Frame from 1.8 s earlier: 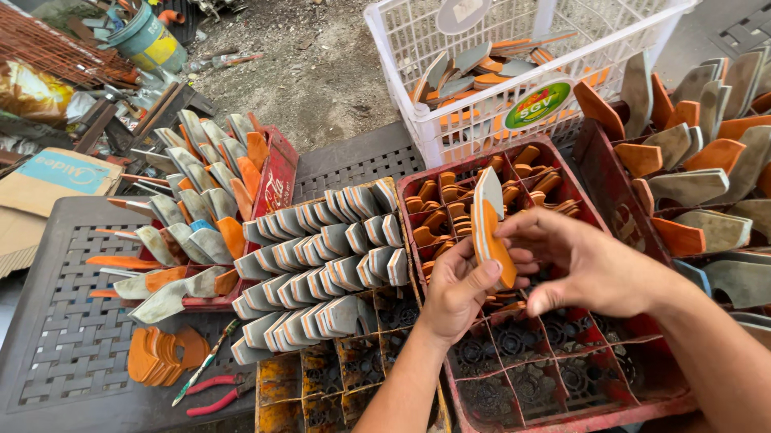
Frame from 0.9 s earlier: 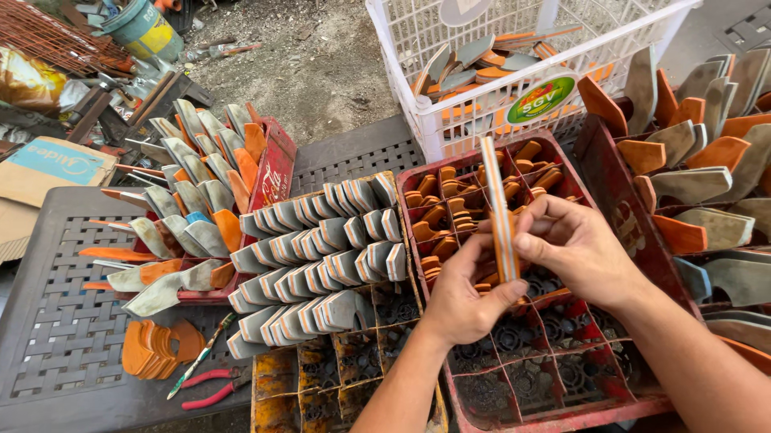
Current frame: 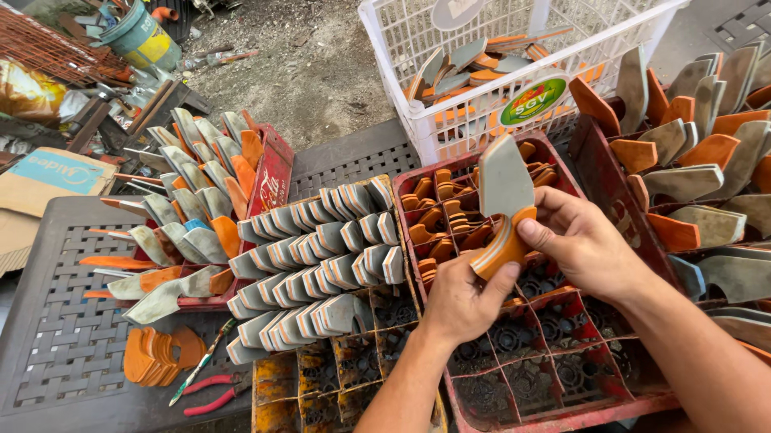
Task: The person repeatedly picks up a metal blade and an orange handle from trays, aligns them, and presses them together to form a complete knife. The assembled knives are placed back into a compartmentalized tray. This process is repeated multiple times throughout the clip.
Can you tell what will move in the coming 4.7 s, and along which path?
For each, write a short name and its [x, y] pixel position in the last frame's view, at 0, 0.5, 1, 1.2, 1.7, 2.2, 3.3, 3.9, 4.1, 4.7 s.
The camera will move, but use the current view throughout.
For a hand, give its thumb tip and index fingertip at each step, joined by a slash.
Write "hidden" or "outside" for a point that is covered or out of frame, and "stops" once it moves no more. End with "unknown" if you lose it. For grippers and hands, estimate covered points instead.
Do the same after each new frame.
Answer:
grey knife with orange handle: [507, 210] [512, 213] [515, 220] [508, 224] [492, 8] [468, 79] stops
grey layered knife blade: [346, 314] [346, 314] [346, 314] [346, 314] [346, 314] [346, 314] [368, 336] [479, 287] [472, 290] [489, 296]
left hand: [519, 267]/[505, 259] [529, 275]/[519, 274] [513, 268]/[509, 283] [511, 272]/[509, 283] [528, 275]/[503, 288] [480, 290]/[465, 288] [393, 382]/[360, 326] [486, 323]/[484, 293] [479, 322]/[481, 301] [486, 329]/[486, 306]
right hand: [521, 220]/[507, 206] [522, 217]/[502, 204] [524, 221]/[507, 207] [522, 221]/[511, 216] [545, 4]/[543, 19] [562, 222]/[566, 216] [484, 342]/[481, 268] [538, 281]/[521, 248] [564, 285]/[545, 272] [566, 291]/[558, 288]

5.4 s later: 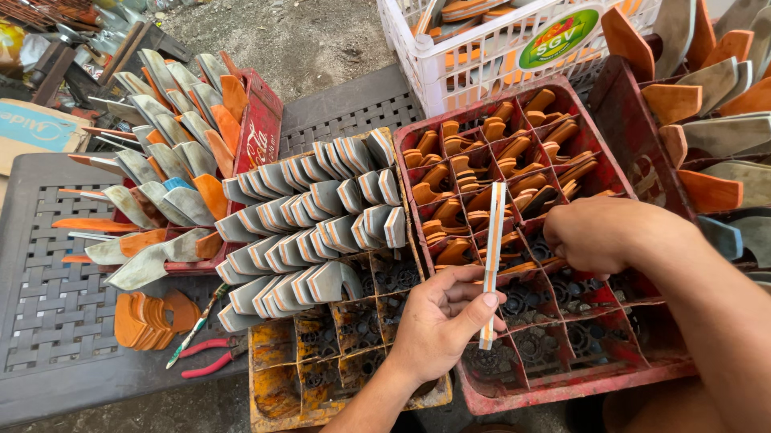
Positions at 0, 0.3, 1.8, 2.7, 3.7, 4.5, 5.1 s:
grey layered knife blade: [493, 265] [491, 263] [452, 262] [566, 282] [512, 259] [504, 259] [498, 249]
orange handle piece: hidden hidden [513, 252] [476, 317] [470, 289] [472, 286] [478, 286]
left hand: [490, 298]/[491, 275] [489, 297]/[491, 276] [461, 289]/[477, 274] [449, 291]/[464, 296] [477, 305]/[462, 290] [477, 305]/[468, 290] [480, 306]/[475, 281]
right hand: [577, 256]/[567, 257] [568, 254]/[560, 243] [506, 248]/[516, 247] [535, 331]/[497, 301] [491, 287]/[484, 262] [487, 289]/[480, 271] [482, 275]/[481, 263]

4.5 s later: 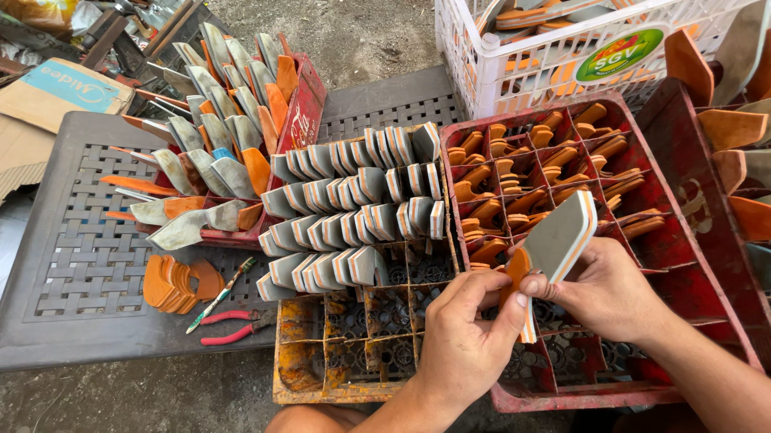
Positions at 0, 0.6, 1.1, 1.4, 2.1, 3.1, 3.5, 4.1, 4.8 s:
grey layered knife blade: [551, 255] [544, 245] [559, 245] [580, 245] [535, 247] [522, 250] [515, 239] [527, 244] [571, 242]
orange handle piece: [516, 279] [520, 281] [526, 287] [542, 298] [546, 298] [527, 285] [497, 278] [508, 290] [555, 266]
left hand: [525, 295]/[514, 281] [524, 298]/[517, 275] [524, 296]/[510, 274] [533, 310]/[535, 296] [548, 334]/[543, 279] [536, 314]/[535, 278] [543, 314]/[507, 272] [530, 307]/[499, 315] [569, 287]/[562, 251]
right hand: [528, 283]/[521, 267] [525, 269]/[522, 259] [538, 271]/[528, 250] [558, 277]/[529, 244] [555, 275]/[528, 232] [535, 254]/[535, 262] [538, 267]/[534, 251] [534, 262]/[518, 241] [572, 265]/[562, 245]

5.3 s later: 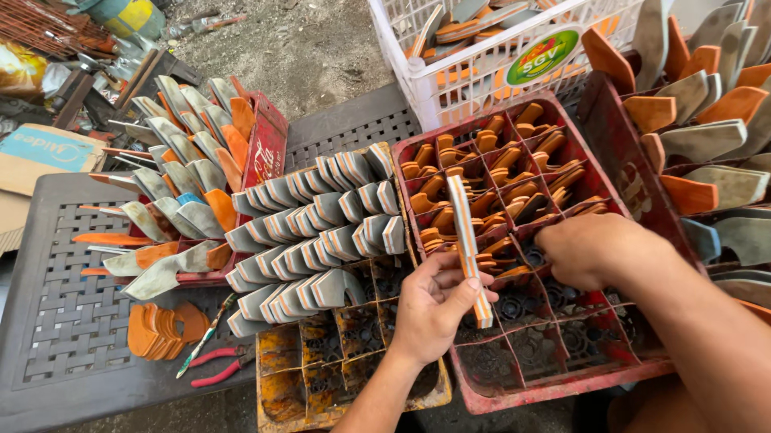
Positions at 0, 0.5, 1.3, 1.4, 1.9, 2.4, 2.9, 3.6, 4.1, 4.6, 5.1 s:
grey layered knife blade: [467, 250] [459, 251] [461, 254] [462, 254] [466, 256] [466, 255] [465, 254] [440, 244] [440, 245] [478, 256] [479, 252]
orange handle piece: [469, 283] [463, 289] [467, 292] [468, 293] [470, 297] [470, 296] [470, 295] [451, 279] [451, 283] [474, 297] [476, 294]
orange handle piece: hidden [521, 248] [496, 281] [492, 289] [486, 291] [484, 290] [486, 290] [468, 276] [468, 278] [490, 296] [491, 293]
left hand: [475, 282]/[474, 260] [466, 276]/[476, 262] [468, 279]/[480, 259] [469, 280]/[479, 259] [471, 283]/[481, 261] [472, 282]/[484, 260] [474, 289]/[482, 261] [459, 279]/[467, 248] [460, 283]/[469, 250] [481, 298]/[455, 238] [485, 291]/[453, 242]
right hand: [561, 265]/[559, 262] [542, 216]/[540, 212] [493, 264]/[493, 244] [483, 271]/[485, 253] [482, 272]/[475, 254] [480, 269]/[475, 252] [480, 270]/[475, 251] [470, 330]/[454, 235] [472, 334]/[455, 240] [474, 274]/[460, 262] [475, 266]/[463, 261]

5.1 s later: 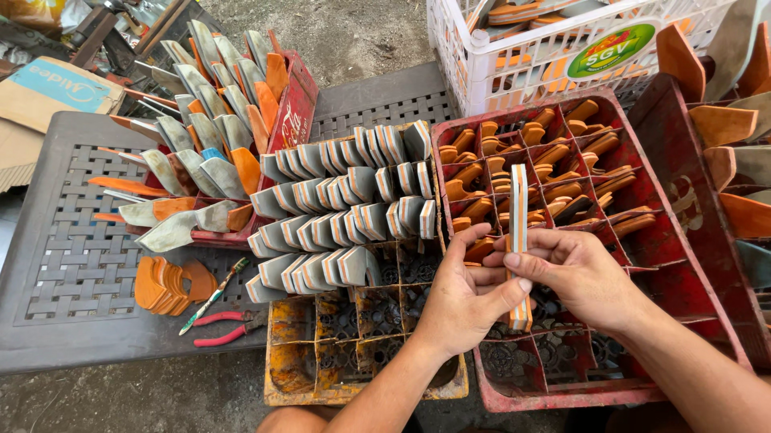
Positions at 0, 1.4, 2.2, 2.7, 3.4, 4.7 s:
grey layered knife blade: [519, 243] [535, 213] [538, 209] [531, 228] [547, 229] [528, 224]
orange handle piece: [511, 286] [528, 266] [526, 261] [507, 280] [506, 275] [505, 267]
orange handle piece: [528, 286] [550, 276] [539, 281] [532, 284] [532, 277] [526, 274]
left hand: [526, 284]/[492, 229] [537, 321]/[511, 262] [526, 301]/[510, 247] [533, 311]/[515, 309] [531, 306]/[497, 310] [533, 304]/[514, 302]
right hand: [513, 257]/[498, 251] [551, 249]/[562, 240] [546, 241]/[563, 242] [554, 251]/[525, 226] [555, 249]/[531, 228] [539, 239]/[521, 219]

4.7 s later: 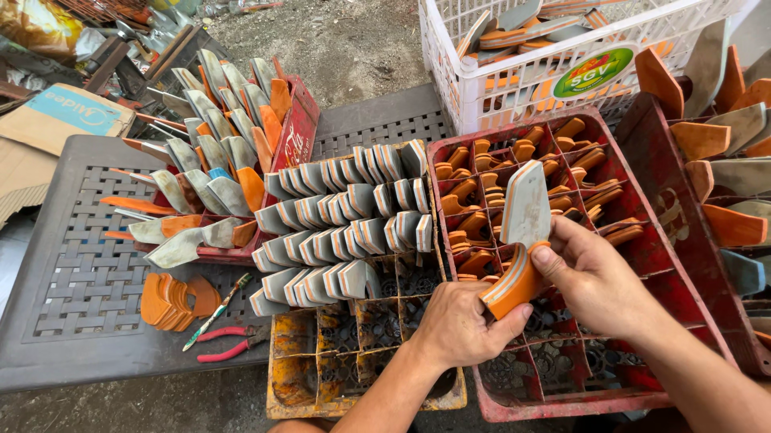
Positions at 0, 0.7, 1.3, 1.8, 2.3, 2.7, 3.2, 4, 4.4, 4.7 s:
grey layered knife blade: [523, 235] outside hidden hidden hidden hidden hidden hidden hidden hidden
orange handle piece: [502, 277] outside hidden hidden hidden hidden hidden hidden hidden hidden
orange handle piece: [523, 284] outside hidden hidden hidden hidden hidden hidden hidden hidden
grey layered knife blade: [357, 279] [357, 279] [357, 279] [357, 279] [357, 279] [351, 283] [465, 320] [500, 273] [501, 273] [500, 256]
orange handle piece: hidden hidden hidden hidden hidden hidden hidden hidden [564, 266] [568, 239]
left hand: [530, 313]/[512, 311] [531, 318]/[489, 329] [474, 276]/[465, 280] [341, 305]/[337, 259] [362, 299]/[350, 261] [332, 295]/[339, 239] [479, 330]/[482, 289] [462, 277]/[468, 256] [460, 265]/[465, 255] [461, 258]/[465, 241]
right hand: [534, 249]/[517, 231] outside [587, 236]/[599, 236] [512, 289]/[518, 273] [517, 276]/[520, 263] [534, 265]/[533, 251] [550, 245]/[549, 240] [543, 275]/[541, 256] [547, 270]/[559, 259] [550, 245]/[567, 244]

